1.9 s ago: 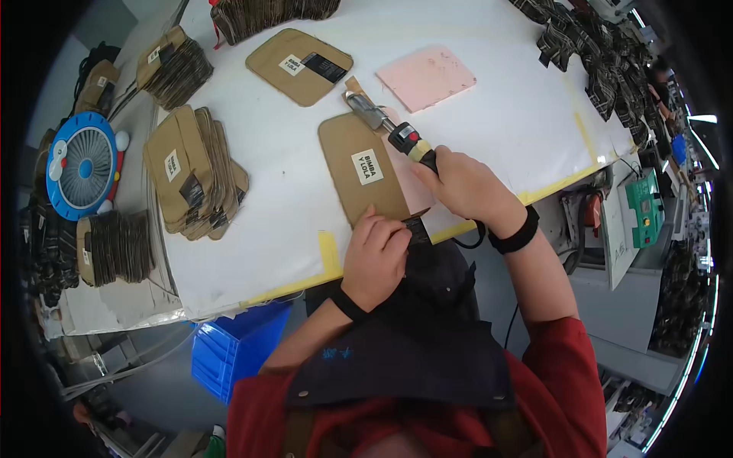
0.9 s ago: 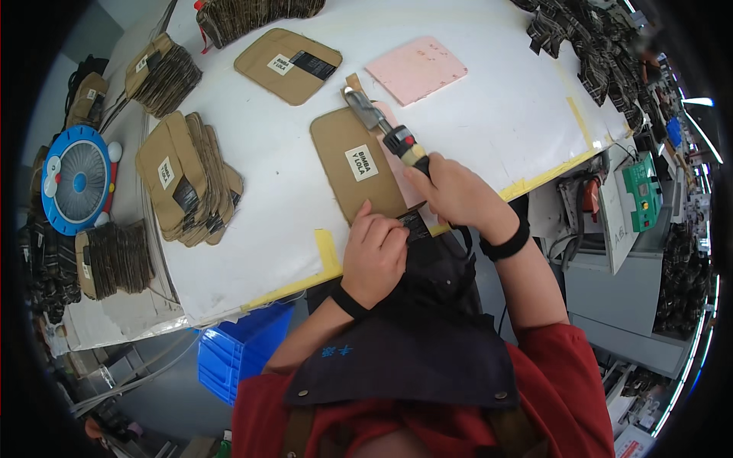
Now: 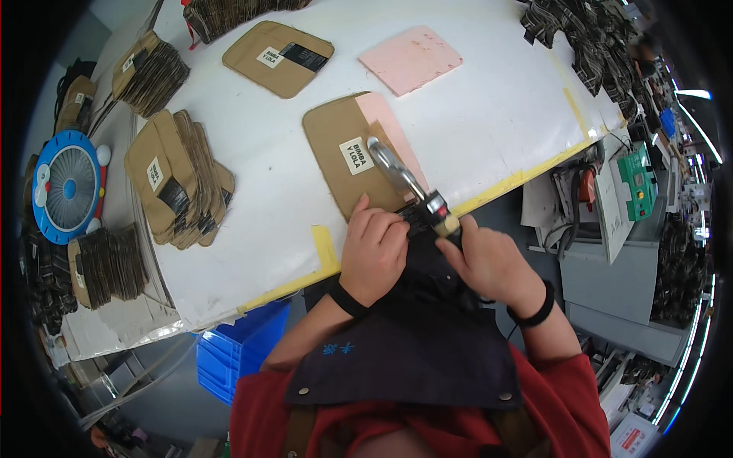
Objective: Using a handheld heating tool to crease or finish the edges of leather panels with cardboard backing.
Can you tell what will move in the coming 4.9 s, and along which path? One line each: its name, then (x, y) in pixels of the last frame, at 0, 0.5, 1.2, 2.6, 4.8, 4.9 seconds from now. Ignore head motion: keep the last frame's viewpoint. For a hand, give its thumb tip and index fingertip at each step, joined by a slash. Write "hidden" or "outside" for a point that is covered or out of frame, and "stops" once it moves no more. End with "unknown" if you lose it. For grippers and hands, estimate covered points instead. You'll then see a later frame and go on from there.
handheld heating tool: (431, 207) (384, 119) (428, 220) (401, 130) (446, 116) (443, 120)
large pink backing card: (391, 135) (391, 135) (391, 135) (384, 157) (386, 142) (383, 145)
tan labelled panel: (349, 157) (348, 158) (347, 156) (347, 165) (159, 173) (159, 173)
left hand: (399, 231)/(405, 227) (395, 230)/(403, 227) (394, 227)/(398, 227) (344, 235)/(343, 216) (303, 99)/(300, 84) (303, 114)/(304, 97)
right hand: (440, 245)/(467, 238) (396, 153)/(426, 166) (438, 259)/(464, 250) (404, 188)/(409, 170) (432, 169)/(425, 151) (430, 168)/(424, 154)

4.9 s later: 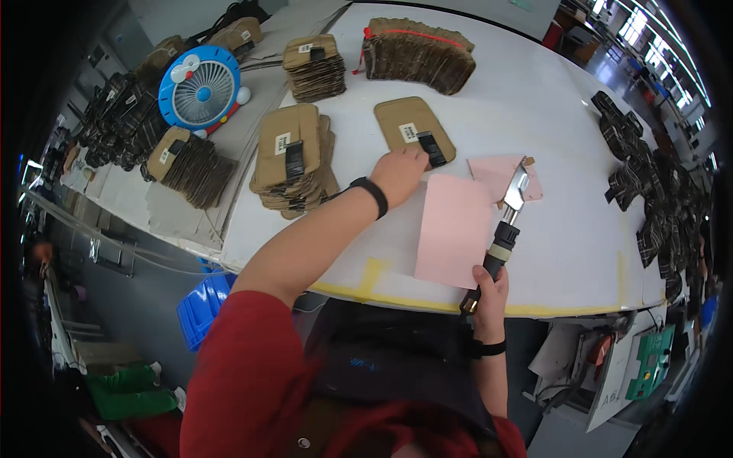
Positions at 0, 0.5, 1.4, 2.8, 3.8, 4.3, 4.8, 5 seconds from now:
handheld heating tool: (505, 235) (524, 226) (497, 229) (485, 237) (456, 231) (450, 228) (448, 266) (455, 281)
large pink backing card: (454, 231) (481, 215) (452, 226) (451, 243) (447, 218) stops
tan labelled panel: (415, 132) (405, 211) (402, 226) (410, 240) (414, 226) stops
left hand: (410, 176)/(418, 165) (372, 255)/(376, 253) (391, 247)/(388, 218) (390, 217)/(416, 226) (418, 285)/(428, 254) (416, 293)/(441, 287) (423, 294)/(437, 286) (423, 295)/(436, 289)
right hand: (477, 266)/(479, 254) (489, 247)/(494, 245) (468, 261)/(475, 249) (464, 274)/(467, 256) (462, 262)/(476, 267) (453, 258)/(472, 263) (446, 296)/(466, 303) (455, 302)/(475, 308)

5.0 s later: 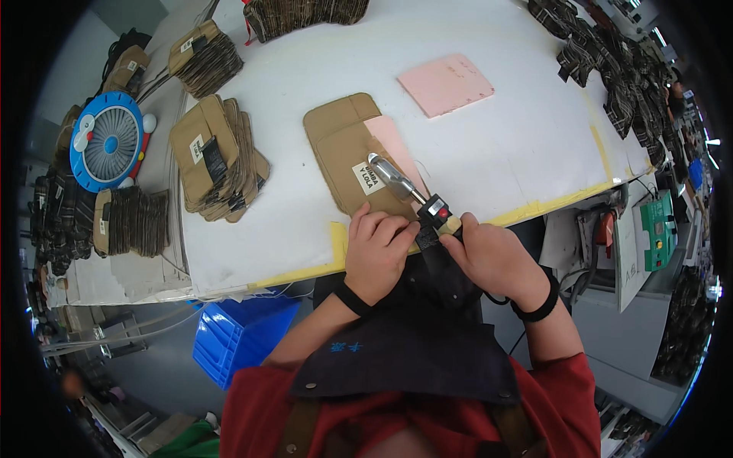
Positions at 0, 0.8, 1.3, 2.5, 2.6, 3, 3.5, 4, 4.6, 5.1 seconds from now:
handheld heating tool: (433, 211) (426, 201) (429, 222) (419, 163) (403, 138) (466, 251) (398, 133) (405, 121) (462, 127) (443, 134)
large pink backing card: (396, 149) (396, 149) (396, 149) (396, 149) (396, 149) (396, 149) (396, 149) (390, 173) (424, 175) (414, 181)
tan labelled panel: (361, 175) (362, 172) hidden (362, 174) (363, 173) (359, 173) (360, 172) (357, 179) (361, 189) (360, 192)
right hand: (442, 233)/(466, 231) (434, 230)/(457, 228) (433, 255)/(456, 248) (434, 193)/(457, 187) (419, 168)/(443, 166) (475, 279)/(498, 268) (415, 160)/(438, 160) (405, 174)/(413, 168) (451, 174)/(457, 168) (433, 180)/(436, 174)

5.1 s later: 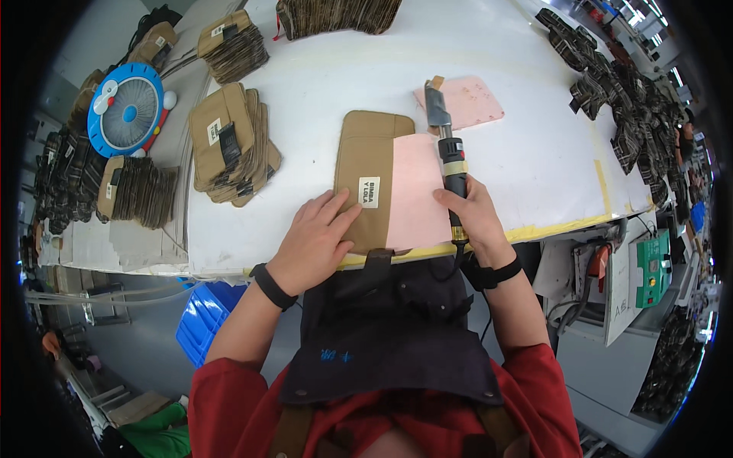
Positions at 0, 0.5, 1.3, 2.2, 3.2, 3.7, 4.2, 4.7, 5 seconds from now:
handheld heating tool: (450, 150) (448, 149) (503, 151) (445, 182) (474, 193) (455, 251) (452, 214) (444, 238) (447, 235)
large pink backing card: (417, 191) (413, 185) (469, 177) (437, 169) stops
tan labelled panel: (364, 195) (364, 190) (423, 180) (392, 175) (387, 172) (387, 176) (394, 173) stops
tan labelled panel: (376, 124) (376, 124) (338, 156) (323, 170) stops
left hand: (346, 242)/(358, 210) (347, 252)/(364, 231) (308, 186)/(318, 160) (414, 249)/(432, 220) (402, 245)/(419, 234) (399, 246)/(411, 240) (421, 243)/(430, 238) (420, 245)/(424, 242) (420, 249)/(425, 247)
right hand: (435, 193)/(439, 187) (432, 189)/(435, 182) (482, 185)/(484, 178) (453, 215)/(472, 217) (474, 226)/(482, 231) (459, 282)/(478, 276) (450, 253)/(459, 256) (442, 273)/(462, 272) (445, 265)/(466, 269)

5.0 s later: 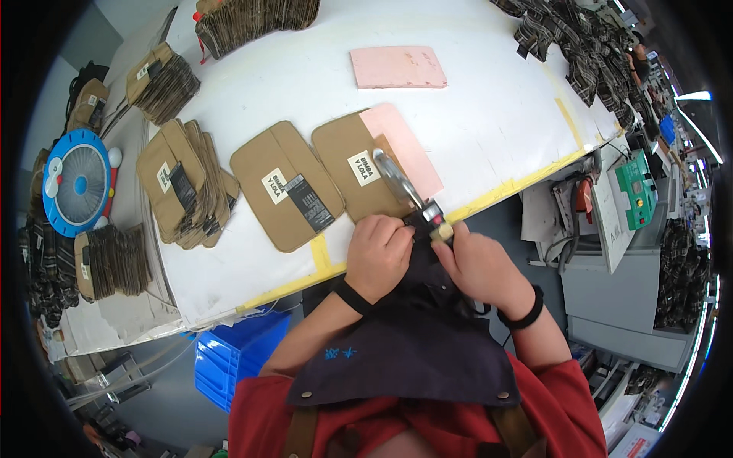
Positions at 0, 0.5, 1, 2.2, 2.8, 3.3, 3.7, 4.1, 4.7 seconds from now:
handheld heating tool: (428, 214) (435, 234) (410, 181) (405, 120) (447, 126) (430, 108) (415, 112) (429, 116) (411, 155)
large pink backing card: (404, 147) (404, 147) (404, 147) (404, 147) (413, 160) (383, 148) (367, 145) (379, 140) (380, 191)
tan labelled panel: (356, 166) (355, 166) (355, 167) (361, 168) (369, 179) (165, 185) stops
tan labelled panel: (286, 185) (286, 185) (286, 185) (286, 185) (286, 185) (286, 185) (284, 179) (326, 197) (326, 202)
left hand: (405, 235)/(409, 232) (406, 237)/(409, 234) (405, 234)/(407, 232) (376, 237)/(373, 219) (354, 186)/(351, 176) (144, 187)/(139, 180) (304, 234)/(297, 212) (331, 267)/(336, 254) (334, 261)/(329, 209)
right hand: (434, 245)/(457, 243) (440, 262)/(462, 256) (420, 210)/(443, 210) (419, 159)/(427, 147) (443, 179)/(436, 146) (421, 157)/(419, 140) (396, 160)/(401, 143) (405, 159)/(414, 146) (409, 203)/(407, 186)

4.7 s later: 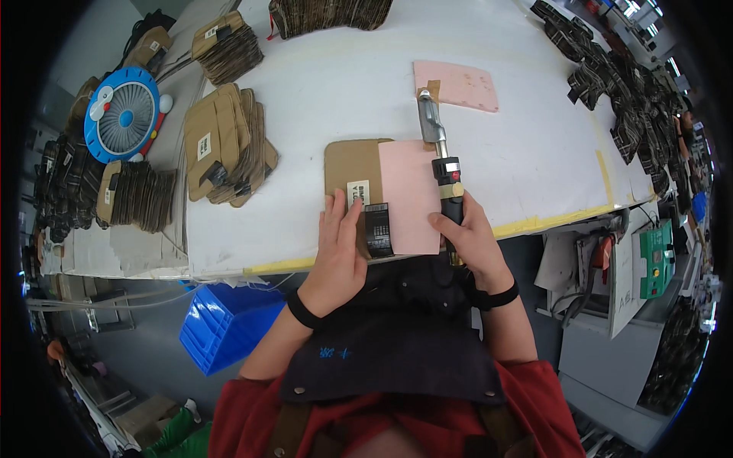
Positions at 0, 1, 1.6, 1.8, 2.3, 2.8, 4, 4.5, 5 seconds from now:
handheld heating tool: (446, 171) (414, 157) (418, 178) (416, 175) (442, 214) (449, 243) (457, 225) (433, 187) (442, 204)
large pink backing card: (409, 196) (391, 171) (417, 163) stops
tan labelled panel: (356, 196) (359, 184) (360, 181) (360, 184) (381, 180) stops
left hand: (350, 252)/(358, 201) (377, 238)/(355, 170) (398, 239)/(397, 194) (392, 244)/(395, 232) (409, 241)/(424, 235) (416, 246)/(424, 243) stops
right hand: (433, 214)/(436, 199) (405, 201)/(407, 183) (429, 209)/(448, 207) (425, 203)/(448, 203) (449, 244)/(469, 243) (450, 273)/(471, 272) (465, 254)/(488, 247) (443, 215)/(468, 212) (450, 231)/(475, 227)

